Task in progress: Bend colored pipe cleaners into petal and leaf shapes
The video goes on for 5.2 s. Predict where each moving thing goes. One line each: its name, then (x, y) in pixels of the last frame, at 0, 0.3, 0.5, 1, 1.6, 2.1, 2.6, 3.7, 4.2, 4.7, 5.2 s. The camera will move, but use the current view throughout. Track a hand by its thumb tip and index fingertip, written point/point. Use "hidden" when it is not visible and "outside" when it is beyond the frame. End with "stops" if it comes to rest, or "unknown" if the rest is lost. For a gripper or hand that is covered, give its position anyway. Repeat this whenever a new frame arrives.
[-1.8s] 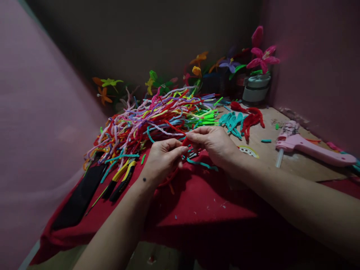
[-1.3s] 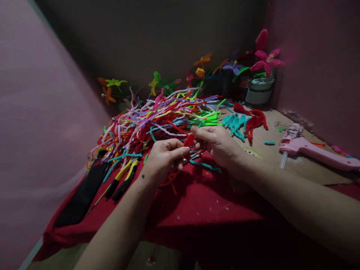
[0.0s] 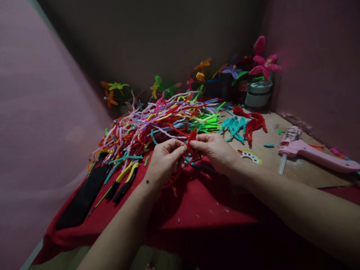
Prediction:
right hand: (189, 144)/(191, 149) (188, 147)/(192, 150) (188, 148)/(192, 152) (188, 147)/(192, 148) (189, 149)/(188, 151) (193, 148)/(192, 153) (194, 150)/(196, 152) stops

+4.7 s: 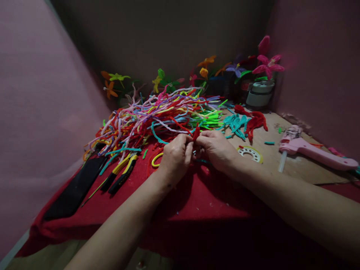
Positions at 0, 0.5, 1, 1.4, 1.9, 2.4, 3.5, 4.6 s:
red pipe cleaner petal: (196, 135) (192, 137) (188, 135) (189, 138) stops
left hand: (191, 144)/(193, 144) (192, 144)/(191, 147) (192, 141)/(191, 138) (194, 143)/(192, 141) (196, 138)/(194, 139) (191, 130)/(189, 140) (192, 140)/(195, 139) (181, 125)/(180, 130)
right hand: (196, 145)/(198, 145) (195, 145)/(196, 147) (191, 145)/(192, 148) (192, 150)/(194, 154) (192, 151)/(195, 155) (188, 148)/(195, 152) (188, 149)/(192, 153) (191, 146)/(194, 150)

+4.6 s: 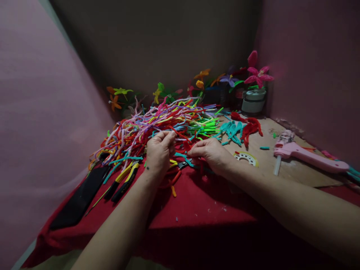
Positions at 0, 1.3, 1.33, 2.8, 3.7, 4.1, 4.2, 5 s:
red pipe cleaner petal: (188, 147) (193, 141) (194, 140) (195, 142) (202, 137) (200, 137) (200, 138) (206, 131)
left hand: (179, 135)/(178, 139) (184, 137)/(184, 140) (184, 137)/(184, 141) (199, 150)/(195, 147) (196, 151)/(195, 156) (200, 147)/(196, 150) (201, 147)/(196, 153) (199, 155)/(195, 158)
right hand: (190, 154)/(192, 158) (191, 145)/(192, 148) (191, 145)/(192, 147) (193, 141)/(195, 143) (199, 134)/(203, 139) (196, 136)/(199, 141) (196, 137)/(198, 143) (200, 131)/(203, 136)

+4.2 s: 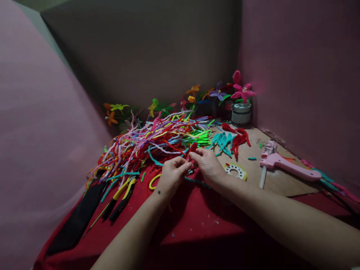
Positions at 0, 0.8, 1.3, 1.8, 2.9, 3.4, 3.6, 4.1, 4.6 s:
red pipe cleaner petal: (192, 154) (198, 147) (181, 158) (179, 159) (180, 158) (181, 163) (185, 159) (238, 125) (241, 129)
left hand: (194, 163)/(190, 168) (192, 170)/(189, 173) (181, 159)/(178, 159) (184, 160)/(181, 164) (183, 160)/(181, 165) (180, 156)/(179, 158) (167, 149)/(167, 153) (175, 155)/(174, 159) (175, 155)/(174, 160)
right hand: (189, 153)/(191, 158) (192, 147)/(195, 151) (183, 169)/(186, 171) (180, 168)/(188, 170) (181, 169)/(184, 173) (180, 173)/(187, 176) (184, 165)/(189, 168) (232, 130)/(232, 128) (240, 136)/(239, 133)

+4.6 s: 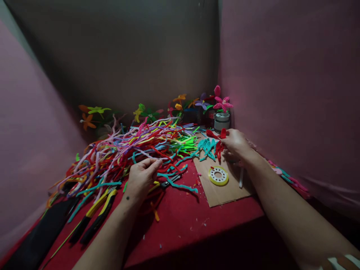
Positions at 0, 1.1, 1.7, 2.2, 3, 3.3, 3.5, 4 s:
long teal pipe cleaner: (177, 186) (177, 186) (177, 186) (177, 186) (166, 165) (166, 160) (166, 160) (168, 148)
left hand: (163, 161)/(162, 166) (165, 162)/(164, 167) (165, 161)/(163, 167) (152, 156)/(155, 162) (154, 169)/(158, 169) (148, 166)/(152, 166) (146, 166)/(150, 164) (143, 160)/(146, 157)

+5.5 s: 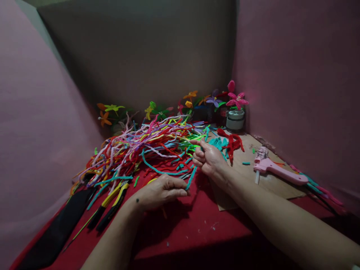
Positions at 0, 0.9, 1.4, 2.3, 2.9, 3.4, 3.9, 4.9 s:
long teal pipe cleaner: (192, 175) (168, 172) (172, 167) (197, 178) (190, 205) (191, 200) (191, 194) (190, 188)
tangled heap of multicolored pipe cleaners: (141, 143) (141, 143) (141, 143) (141, 143) (143, 143) (146, 137) (146, 136) (144, 134)
left hand: (188, 193)/(188, 201) (150, 151)/(148, 153) (146, 154)/(148, 155) (197, 227)/(200, 233) (158, 141)/(162, 136) (160, 137)/(160, 134) unknown
right hand: (200, 139)/(193, 142) (190, 150)/(182, 152) (200, 140)/(191, 141) (206, 138)/(201, 137) (193, 149)/(186, 151) (191, 151)/(183, 153) (191, 151)/(183, 154) (186, 155)/(182, 154)

